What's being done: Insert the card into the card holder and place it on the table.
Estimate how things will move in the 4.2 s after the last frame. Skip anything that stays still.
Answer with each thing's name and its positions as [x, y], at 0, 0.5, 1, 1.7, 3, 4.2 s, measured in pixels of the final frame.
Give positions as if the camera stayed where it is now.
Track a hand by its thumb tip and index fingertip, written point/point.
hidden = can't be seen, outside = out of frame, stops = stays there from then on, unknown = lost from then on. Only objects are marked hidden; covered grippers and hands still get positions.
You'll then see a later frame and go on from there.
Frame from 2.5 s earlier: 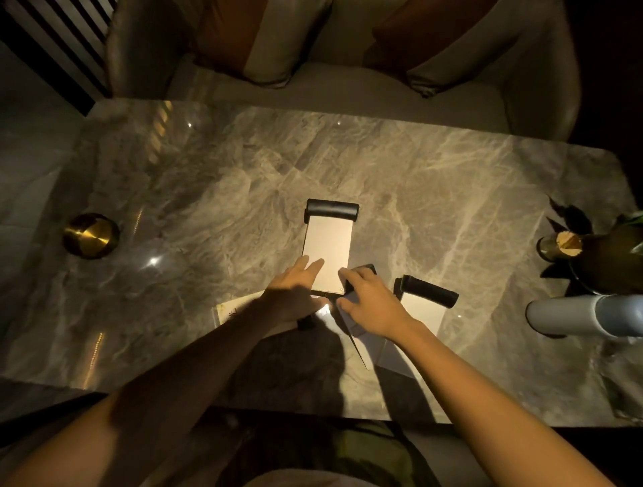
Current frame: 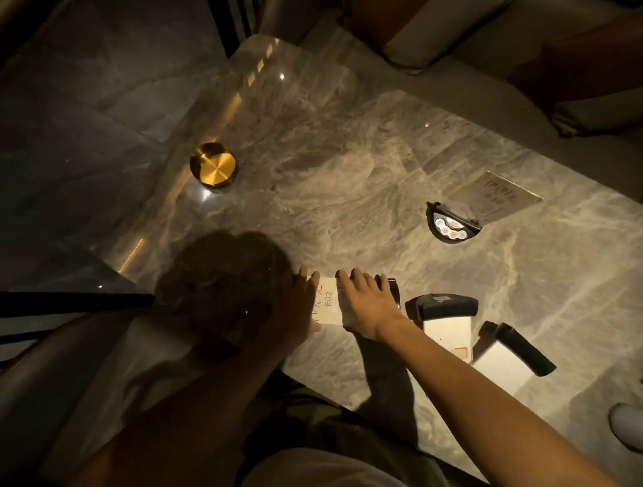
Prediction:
card holder with black base: [337, 300] [336, 302] [375, 263] [417, 236] [413, 230] [413, 230]
card holder with black base: [510, 362] [510, 362] [510, 362] [510, 362] [510, 382] [580, 305]
left hand: [321, 329]/[314, 271] [317, 316]/[319, 266] [358, 253]/[351, 234] [406, 222]/[403, 213] [508, 398]/[491, 352] [566, 283]/[565, 288]
right hand: [347, 321]/[345, 272] [348, 302]/[349, 278] [394, 270]/[400, 264] [437, 244]/[431, 238] [506, 398]/[522, 378] [609, 308]/[589, 305]

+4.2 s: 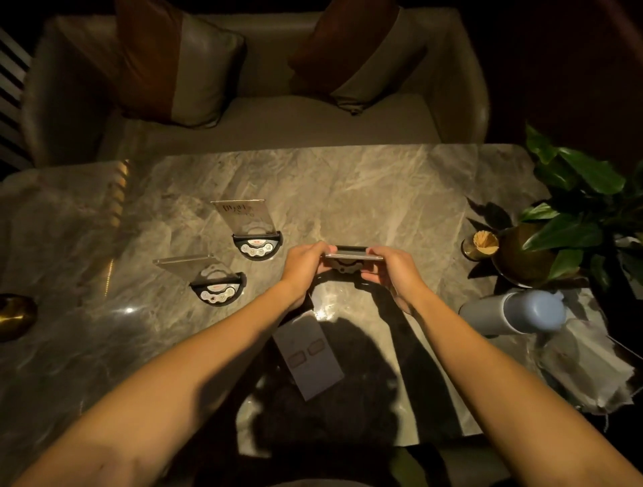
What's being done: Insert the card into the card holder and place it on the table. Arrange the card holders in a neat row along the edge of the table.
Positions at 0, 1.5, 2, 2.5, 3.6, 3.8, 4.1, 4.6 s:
card holder with black base: [350, 260] [343, 247] [343, 247] [343, 247] [339, 246] [345, 244] [351, 244] [355, 241]
card holder with red stickers: [305, 351] [303, 340] [305, 329] [294, 294] [296, 286] stops
left hand: [331, 250]/[336, 252] [300, 361]/[275, 349] [284, 346]/[280, 328] [261, 284]/[277, 290] [301, 234]/[293, 213] [345, 238]/[329, 191] [348, 240]/[348, 225] [342, 223]/[338, 223]
right hand: [372, 249]/[363, 254] [306, 357]/[307, 331] [318, 339]/[312, 328] [317, 275]/[299, 295] [340, 255]/[360, 237] [359, 235]/[388, 194] [369, 234]/[367, 203] [378, 221]/[373, 216]

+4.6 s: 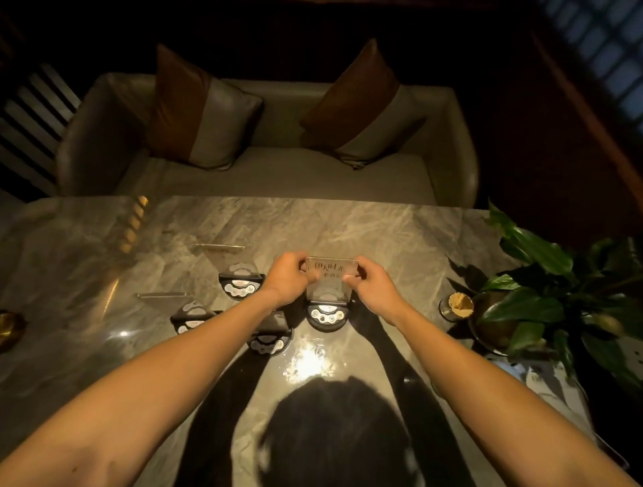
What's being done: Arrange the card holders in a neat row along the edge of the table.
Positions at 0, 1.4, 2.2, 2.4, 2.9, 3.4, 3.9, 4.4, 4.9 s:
card holder with black base: [329, 292] [512, 181] [497, 206] [496, 207] [505, 202] stops
card holder with red stickers: [269, 332] [269, 332] [269, 332] [269, 332] [269, 332] [269, 332] [269, 332] [269, 327] [355, 260]
left hand: [316, 275]/[312, 275] [514, 165]/[520, 162] [500, 188]/[501, 188] [499, 189]/[501, 187] [489, 189]/[480, 187] [427, 196]/[408, 185] [275, 273]/[264, 255] [247, 322]/[246, 322] [348, 235]/[349, 236]
right hand: [349, 277]/[345, 272] [560, 160]/[555, 154] [541, 186]/[535, 183] [540, 187]/[533, 184] [533, 200]/[539, 198] [441, 191]/[440, 172] [291, 295]/[290, 251] [284, 317]/[276, 317] [383, 234]/[375, 230]

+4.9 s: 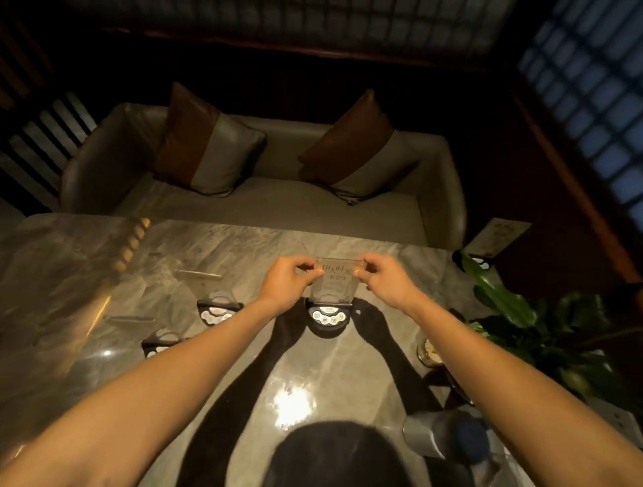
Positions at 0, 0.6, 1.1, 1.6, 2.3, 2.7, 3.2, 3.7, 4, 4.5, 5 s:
card holder with black base: [210, 297] [210, 297] [210, 297] [210, 297] [210, 297] [210, 297] [223, 293] [321, 255] [378, 237] [397, 235] [391, 236]
card holder with red stickers: [333, 295] [423, 247] [432, 247] [436, 242] stops
left hand: [322, 271]/[322, 272] [427, 226]/[423, 225] [433, 225]/[430, 223] [416, 227]/[409, 219] [246, 249]/[234, 225] [187, 289]/[175, 259] [198, 286]/[197, 274] [311, 237]/[310, 240] [368, 223]/[367, 222] [390, 219]/[389, 219] [376, 226]/[372, 216]
right hand: [356, 272]/[349, 268] [456, 224]/[450, 222] [472, 226]/[465, 219] [464, 221]/[467, 204] [271, 256]/[281, 224] [203, 299]/[219, 261] [237, 277]/[227, 276] [343, 236]/[336, 234] [401, 221]/[397, 221] [421, 223]/[416, 217] [411, 220]/[409, 202]

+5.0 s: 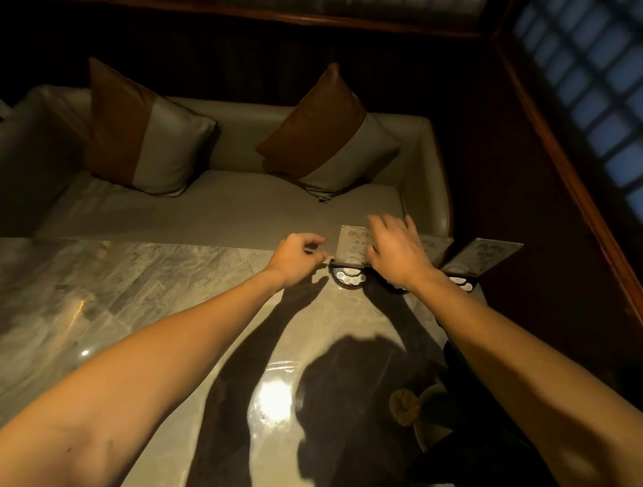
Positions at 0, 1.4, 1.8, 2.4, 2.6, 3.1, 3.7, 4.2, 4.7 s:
card holder with black base: [351, 256] [351, 256] [351, 256] [351, 256] [351, 256] [351, 256] [351, 252] [374, 248] [374, 248]
card holder with black base: hidden [29, 420] [131, 353] [280, 257] [293, 251] [305, 247] [306, 249] [316, 241] [316, 241]
card holder with black base: [477, 262] [477, 262] [477, 262] [477, 262] [477, 262] [477, 262] [477, 262] [462, 269] [458, 270]
left hand: [325, 254]/[323, 239] outside [103, 343]/[91, 349] [270, 244]/[262, 244] [283, 239]/[276, 239] [296, 234]/[290, 235] [317, 240]/[317, 221] [423, 249]/[430, 224] [426, 240]/[430, 238]
right hand: [369, 247]/[368, 222] [13, 428]/outside [134, 332]/[117, 333] [298, 234]/[294, 229] [313, 228]/[308, 225] [324, 225]/[321, 222] [367, 239]/[368, 216] [497, 249]/[494, 223] [502, 251]/[493, 247]

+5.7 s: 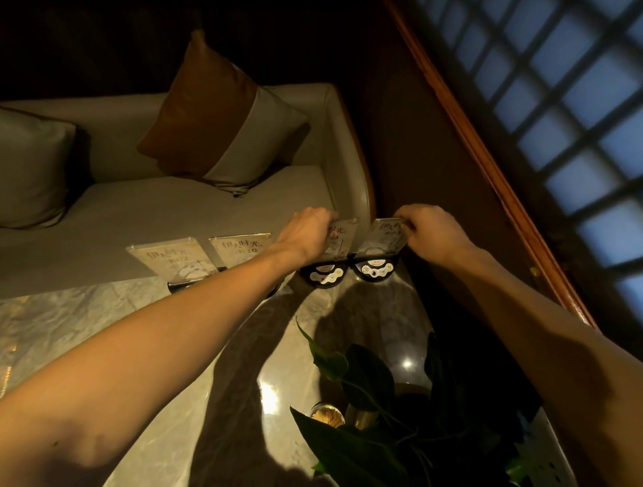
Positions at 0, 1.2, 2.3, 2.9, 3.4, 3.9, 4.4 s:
card holder with black base: [244, 253] [244, 253] [258, 258] stops
card holder with red stickers: [330, 253] [328, 253] [317, 254] stops
left hand: [335, 230]/[335, 233] [338, 238]/[340, 225] [260, 238]/[257, 241] [268, 244]/[262, 245] [267, 242]/[260, 247] [268, 241]/[267, 236] [223, 259]/[227, 220]
right hand: [403, 226]/[394, 222] [402, 225]/[392, 219] [334, 235]/[324, 229] [335, 235]/[323, 229] [335, 237]/[325, 231] [333, 233]/[325, 229] [311, 228]/[311, 202]

